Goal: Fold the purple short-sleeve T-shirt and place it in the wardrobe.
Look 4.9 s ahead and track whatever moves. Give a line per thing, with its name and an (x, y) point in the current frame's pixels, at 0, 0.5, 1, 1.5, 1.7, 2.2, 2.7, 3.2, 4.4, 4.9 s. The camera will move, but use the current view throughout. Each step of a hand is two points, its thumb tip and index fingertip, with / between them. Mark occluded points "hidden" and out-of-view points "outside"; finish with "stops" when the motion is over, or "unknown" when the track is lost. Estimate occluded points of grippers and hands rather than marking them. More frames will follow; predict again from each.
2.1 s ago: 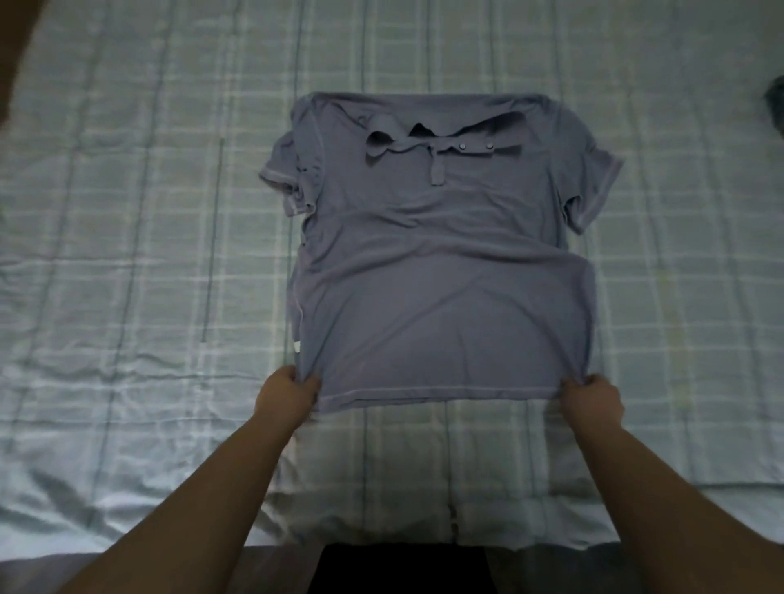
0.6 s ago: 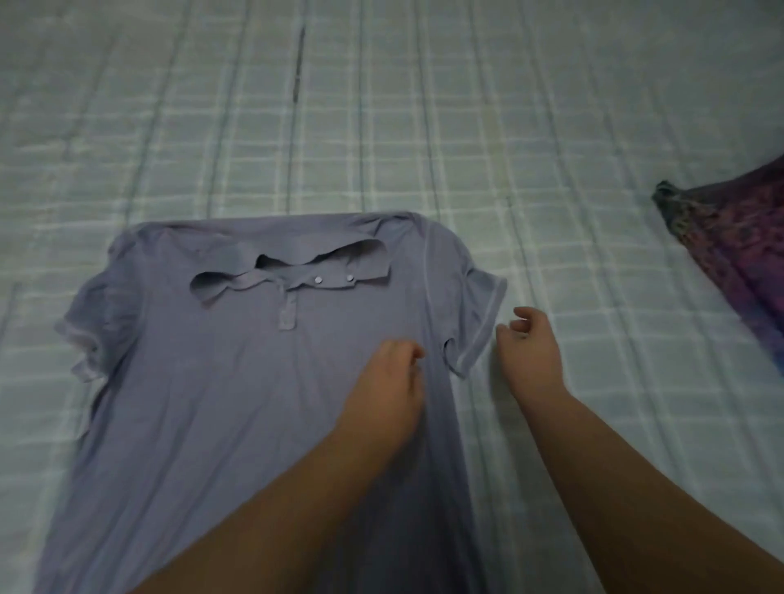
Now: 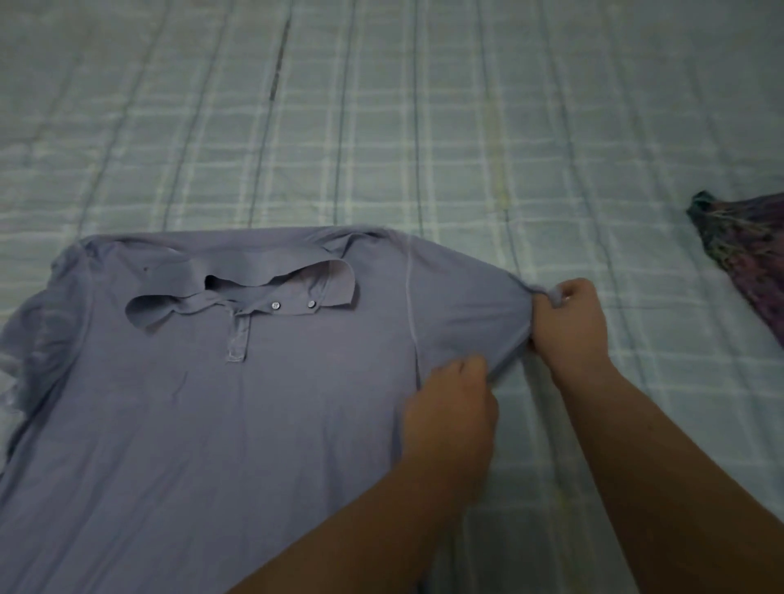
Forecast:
purple short-sleeve T-shirt: (227, 423) (193, 434) (167, 465) (134, 434) (128, 426) (55, 411) outside (174, 462) (148, 578) outside
left hand: (485, 411)/(477, 400) (436, 365)/(428, 377) (210, 424)/(208, 414) outside (16, 321)/(3, 342) outside outside (134, 387)/(131, 377) outside outside
right hand: (535, 295)/(545, 296) (488, 253)/(495, 269) (291, 342)/(280, 346) (42, 358)/(43, 361) (7, 372)/(26, 353) outside/(9, 328) outside/(28, 315) (137, 458)/(178, 400) outside outside

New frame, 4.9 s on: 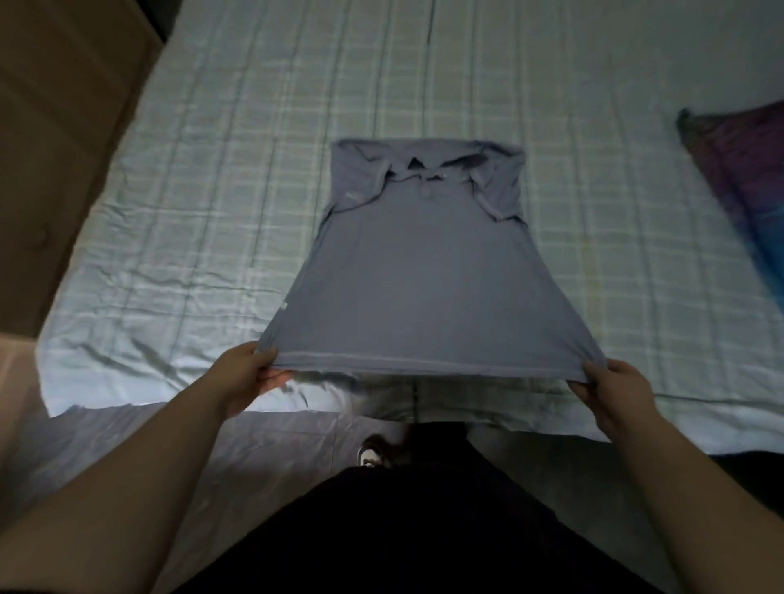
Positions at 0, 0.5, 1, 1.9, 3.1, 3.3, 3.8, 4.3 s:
purple short-sleeve T-shirt: (429, 263) (433, 256) (442, 184) (429, 210) (426, 220) (426, 220) (426, 220) (430, 236)
left hand: (277, 352)/(282, 352) (261, 318)/(269, 309) (284, 139)/(303, 144) (375, 185)/(374, 170) (422, 221)/(422, 202) (420, 229)/(420, 206) (403, 258)/(404, 237) (427, 173)/(428, 161)
right hand: (583, 362)/(582, 363) (616, 322)/(608, 312) (584, 135)/(582, 154) (480, 180)/(484, 169) (431, 228)/(434, 208) (436, 235)/(440, 213) (446, 270)/(448, 252) (426, 271)/(415, 274)

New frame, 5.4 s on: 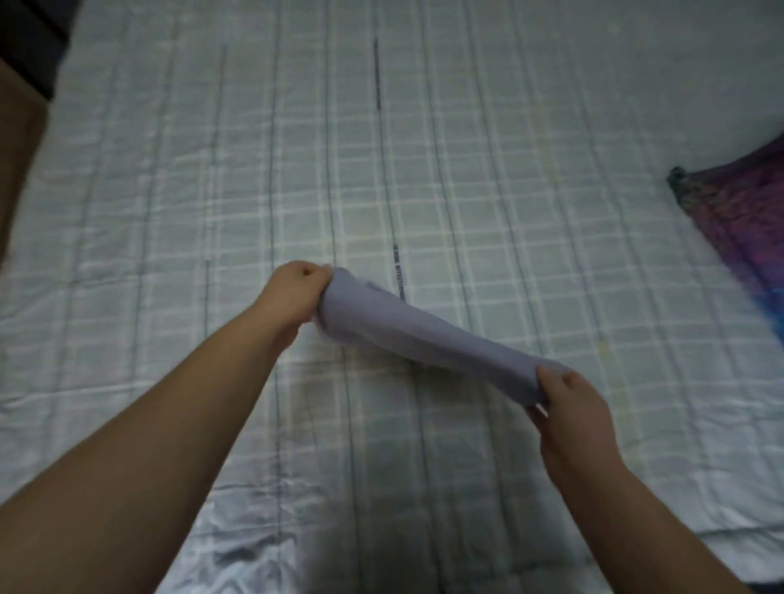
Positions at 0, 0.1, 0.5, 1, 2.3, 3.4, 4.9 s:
purple short-sleeve T-shirt: (435, 339) (429, 352) (427, 415) (407, 327) stops
left hand: (335, 266)/(337, 280) (316, 293)/(316, 285) (317, 410)/(320, 383) (333, 270)/(331, 272) (334, 358)/(315, 351) (327, 373)/(319, 350) (446, 287)/(452, 269)
right hand: (538, 369)/(527, 368) (550, 359)/(549, 358) (562, 366)/(559, 358) (478, 253)/(481, 257) (480, 360)/(492, 353) (486, 367)/(489, 349) (481, 363)/(494, 343)

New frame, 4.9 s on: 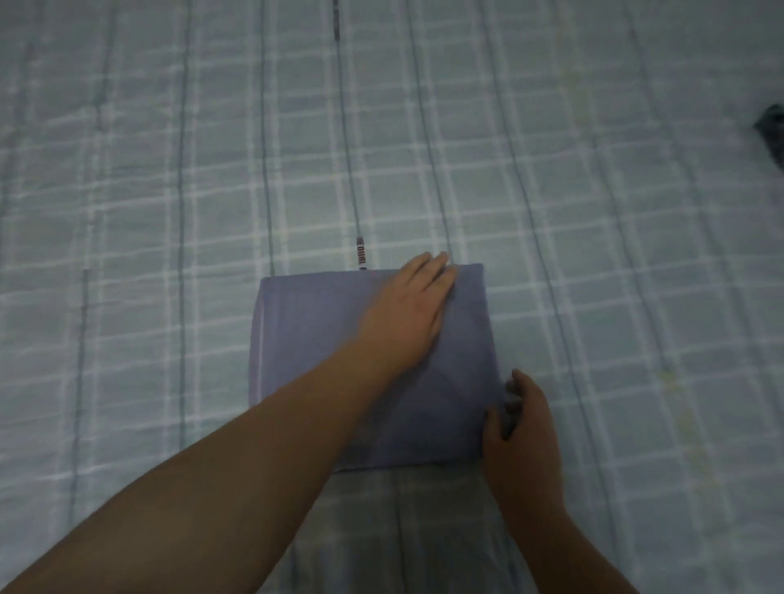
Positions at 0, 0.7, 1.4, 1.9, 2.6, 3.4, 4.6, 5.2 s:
purple short-sleeve T-shirt: (377, 367) (401, 372) (311, 369) (312, 369) (319, 369) (226, 550) hidden hidden
left hand: (436, 300)/(445, 271) (461, 253)/(461, 250) (259, 282)/(270, 278) (323, 335)/(328, 294) (289, 490)/(300, 510) outside unknown
right hand: (490, 412)/(509, 380) (490, 441)/(501, 456) (249, 483)/(259, 468) (311, 423)/(325, 369) (319, 297)/(325, 265) (347, 499)/(303, 466) unknown

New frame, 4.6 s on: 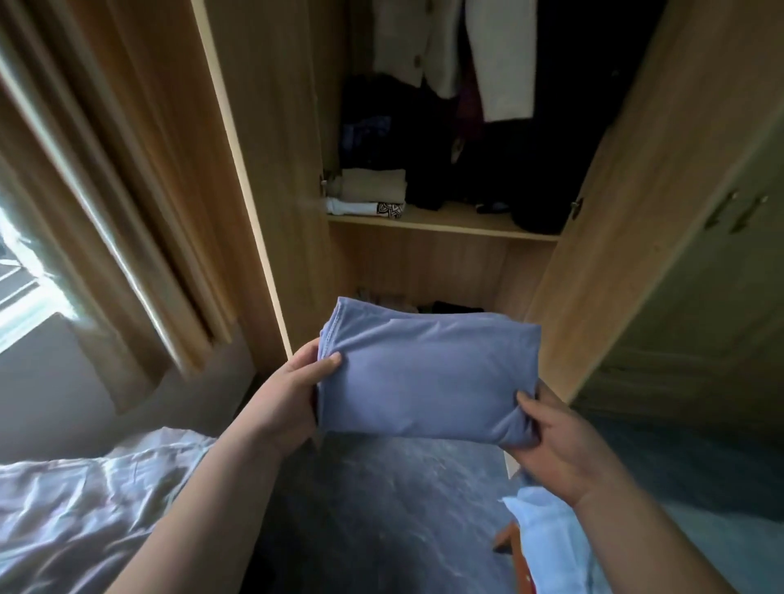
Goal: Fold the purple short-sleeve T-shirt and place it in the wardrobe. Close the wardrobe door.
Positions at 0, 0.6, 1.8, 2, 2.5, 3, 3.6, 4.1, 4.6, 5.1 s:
purple short-sleeve T-shirt: (429, 374) (438, 229) (379, 176) stops
wooden wardrobe door: (655, 184) (655, 184) (655, 184) (655, 184) (655, 184) (655, 184) (697, 100) (547, 110) (511, 113) (439, 215)
left hand: (345, 360)/(352, 341) (392, 209)/(390, 204) (371, 162)/(369, 159) (366, 168)/(363, 167) (385, 160)/(379, 151) (548, 211)/(549, 193) (589, 219)/(597, 196) (457, 204)/(458, 187) (411, 187)/(413, 174) (398, 197)/(398, 181)
right hand: (510, 389)/(497, 359) (486, 234)/(479, 220) (400, 163)/(402, 149) (388, 173)/(388, 169) (426, 172)/(428, 159) (566, 236)/(579, 209) (643, 248)/(666, 229) (480, 230)/(490, 192) (432, 205)/(453, 176) (432, 212)/(430, 192)

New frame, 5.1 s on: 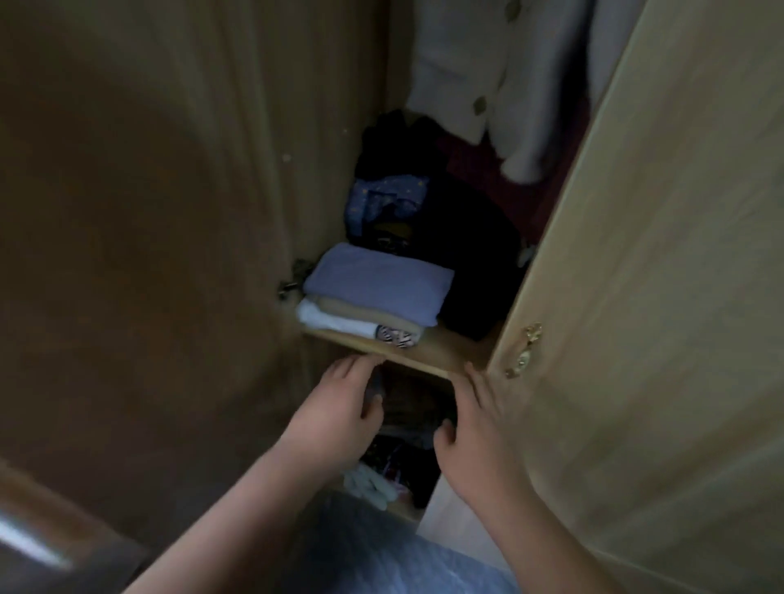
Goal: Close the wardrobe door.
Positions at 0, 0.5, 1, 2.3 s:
wooden wardrobe door: (129, 269) (117, 243) (133, 195) (375, 217)
left hand: (380, 391)/(388, 351) outside outside (483, 358)/(501, 304)
right hand: (449, 422)/(456, 371) (272, 536)/(258, 473) (135, 538)/(114, 471) (535, 415)/(545, 350)

